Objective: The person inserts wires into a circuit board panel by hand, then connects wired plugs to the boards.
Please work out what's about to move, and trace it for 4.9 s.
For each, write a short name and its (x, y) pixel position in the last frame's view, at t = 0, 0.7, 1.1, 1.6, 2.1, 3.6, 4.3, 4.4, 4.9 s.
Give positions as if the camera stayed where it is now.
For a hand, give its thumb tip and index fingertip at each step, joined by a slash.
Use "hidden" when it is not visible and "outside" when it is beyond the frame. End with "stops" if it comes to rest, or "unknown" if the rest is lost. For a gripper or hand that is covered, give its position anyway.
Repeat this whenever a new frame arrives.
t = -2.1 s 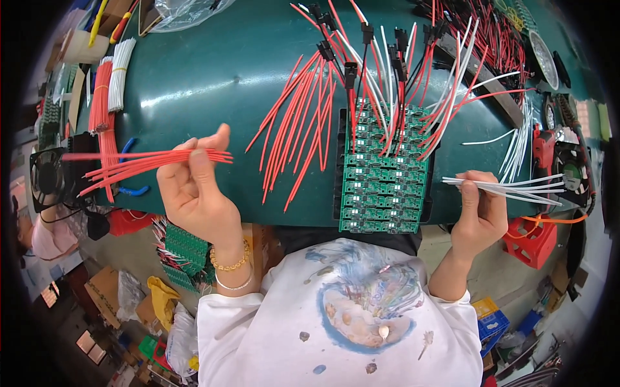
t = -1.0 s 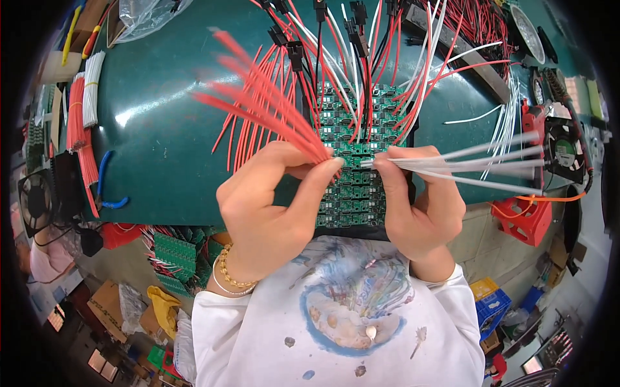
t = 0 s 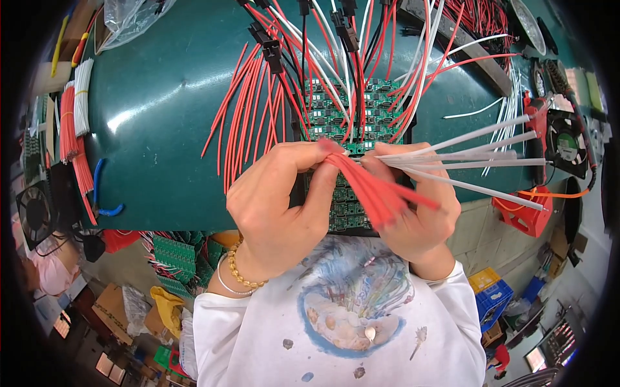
bunch of red wires: (368, 184) (373, 88) (422, 152) (438, 127) (450, 133) (279, 139) (449, 187) (450, 187) (438, 135)
bunch of white wires: (460, 158) (417, 95) (508, 168) (483, 161) (458, 113) (397, 185) (478, 202) (474, 203) (469, 206)
left hand: (327, 160)/(323, 150) (330, 152)/(323, 144) (370, 169)/(366, 156) (382, 154)/(377, 149) (383, 154)/(386, 148) (309, 179)/(301, 168) (376, 174)/(378, 166) stops
right hand: (366, 159)/(383, 147) (371, 153)/(381, 135) (417, 156)/(428, 150) (409, 153)/(425, 151) (408, 149)/(422, 139) (361, 172)/(377, 154) (419, 176)/(435, 169) (416, 177)/(433, 168) (414, 169)/(431, 160)

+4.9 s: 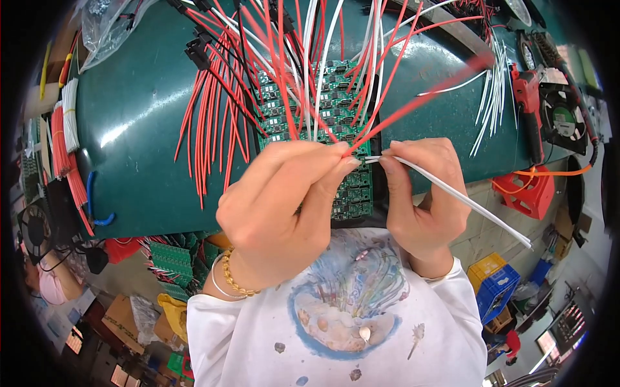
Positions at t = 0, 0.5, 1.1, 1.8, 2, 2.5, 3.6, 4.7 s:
bunch of red wires: (402, 111) (194, 219) (278, 253) (294, 245) (284, 255) hidden hidden hidden
bunch of white wires: (450, 190) (455, 146) (420, 185) (363, 130) (387, 132) hidden hidden hidden
bunch of white wires: (489, 99) (489, 99) (489, 99) (489, 99) (489, 99) (489, 99) (498, 95) (497, 86)
left hand: (341, 159)/(334, 148) (266, 190)/(248, 183) (297, 189)/(278, 179) (296, 183)/(283, 181) (295, 187)/(278, 184) (253, 161)/(238, 163) (212, 126)/(211, 100) (194, 121)/(189, 105)
right hand: (386, 154)/(399, 140) (392, 161)/(428, 124) (326, 173)/(337, 150) (320, 174)/(331, 142) (320, 175)/(331, 141) (439, 137)/(454, 116) (501, 94)/(504, 89) (503, 83)/(507, 85)

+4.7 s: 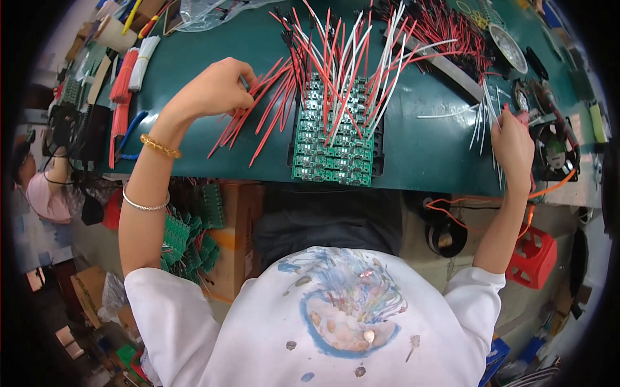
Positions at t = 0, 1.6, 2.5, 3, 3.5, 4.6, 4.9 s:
bunch of red wires: (247, 108) (263, 73) (185, 58) (182, 80) (172, 86) (410, 158) (414, 151)
bunch of white wires: (489, 121) (489, 120) (536, 157) (500, 130) (526, 143) (446, 176) (438, 167)
left hand: (248, 101)/(248, 90) (245, 102)/(248, 78) (193, 69)/(191, 60) (192, 96)/(193, 92) (190, 101)/(190, 98) (351, 155)/(352, 139) (353, 156)/(354, 140)
right hand: (498, 123)/(503, 125) (496, 117)/(501, 121) (545, 148)/(540, 144) (470, 136)/(471, 139) (501, 144)/(501, 141) (381, 157)/(387, 147) (378, 159)/(384, 151)

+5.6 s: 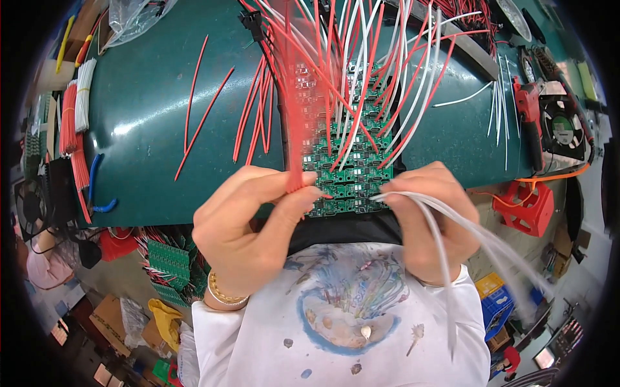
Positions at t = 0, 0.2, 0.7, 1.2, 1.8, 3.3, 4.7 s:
bunch of red wires: (302, 111) (368, 140) (386, 160) (391, 150) (377, 115) (428, 144) (265, 168)
bunch of white wires: (455, 223) (422, 217) (421, 224) (407, 165) (480, 209) (460, 147) (433, 238)
left hand: (303, 191)/(296, 173) (315, 185)/(309, 170) (306, 186)/(308, 173) (312, 185)/(312, 172) (357, 207)/(347, 185) (362, 182)/(366, 164) (316, 210)/(308, 198)
right hand: (382, 199)/(395, 183) (361, 188)/(372, 177) (363, 186)/(367, 175) (358, 182)/(365, 164) (415, 181)/(426, 174) (401, 174)/(416, 159) (363, 200)/(376, 192)

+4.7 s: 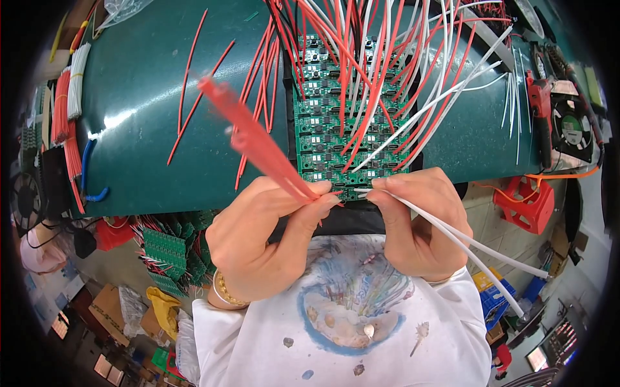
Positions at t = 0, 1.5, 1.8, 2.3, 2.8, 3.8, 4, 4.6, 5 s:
bunch of red wires: (266, 150) (414, 195) (440, 192) (444, 207) (456, 158) hidden hidden hidden hidden
bunch of white wires: (450, 232) (484, 230) (482, 227) (487, 190) (433, 111) hidden hidden hidden hidden
bunch of wired black plugs: hidden hidden hidden hidden hidden hidden hidden outside (517, 38)
left hand: (322, 198)/(314, 185) (364, 206)/(360, 191) (373, 196)/(379, 179) (369, 192)/(379, 176) (393, 194)/(390, 176) (393, 193)/(370, 147) (373, 188)/(347, 141) (376, 179)/(363, 129) (353, 171)/(354, 132)
right hand: (374, 188)/(392, 179) (407, 189)/(431, 182) (400, 185)/(424, 177) (396, 181)/(422, 172) (398, 175)/(423, 152) (393, 220)/(404, 143) (362, 206)/(389, 125) outside/(476, 4) (503, 39)/(503, 50)

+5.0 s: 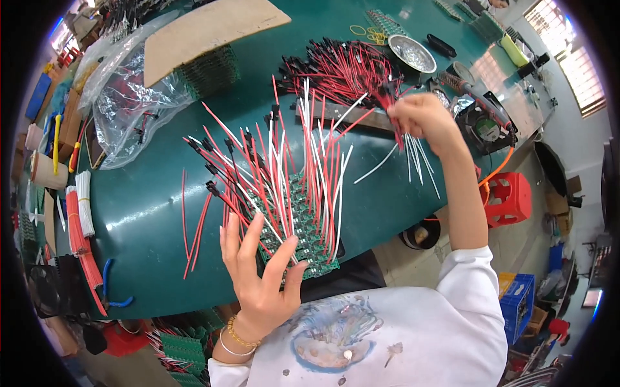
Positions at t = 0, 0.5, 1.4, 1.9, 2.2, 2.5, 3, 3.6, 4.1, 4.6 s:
bunch of wired black plugs: (390, 111) (367, 174) stops
black plug with red and black wires: hidden (404, 169) (390, 264) (350, 227) (312, 219) (312, 214) (312, 216) hidden hidden (292, 185)
black plug with red and black wires: hidden hidden hidden hidden (362, 179) (362, 179) (362, 179) (372, 179) (412, 180) (362, 253)
left hand: (301, 261)/(291, 240) (305, 271)/(300, 254) (347, 287)/(355, 283) (310, 243)/(309, 240) (287, 235)/(288, 230) (283, 235)/(285, 231) (285, 236)/(287, 234) (301, 228)/(293, 228) (331, 261)/(325, 259) (323, 281)/(321, 273)
right hand: (390, 109)/(394, 118) (402, 167)/(401, 166) (373, 288)/(372, 284) (328, 240)/(336, 231) (320, 221)/(324, 215) (313, 220)/(315, 217) (311, 223)/(313, 218) (389, 178)/(393, 171) (398, 197)/(400, 196) (342, 273)/(345, 266)

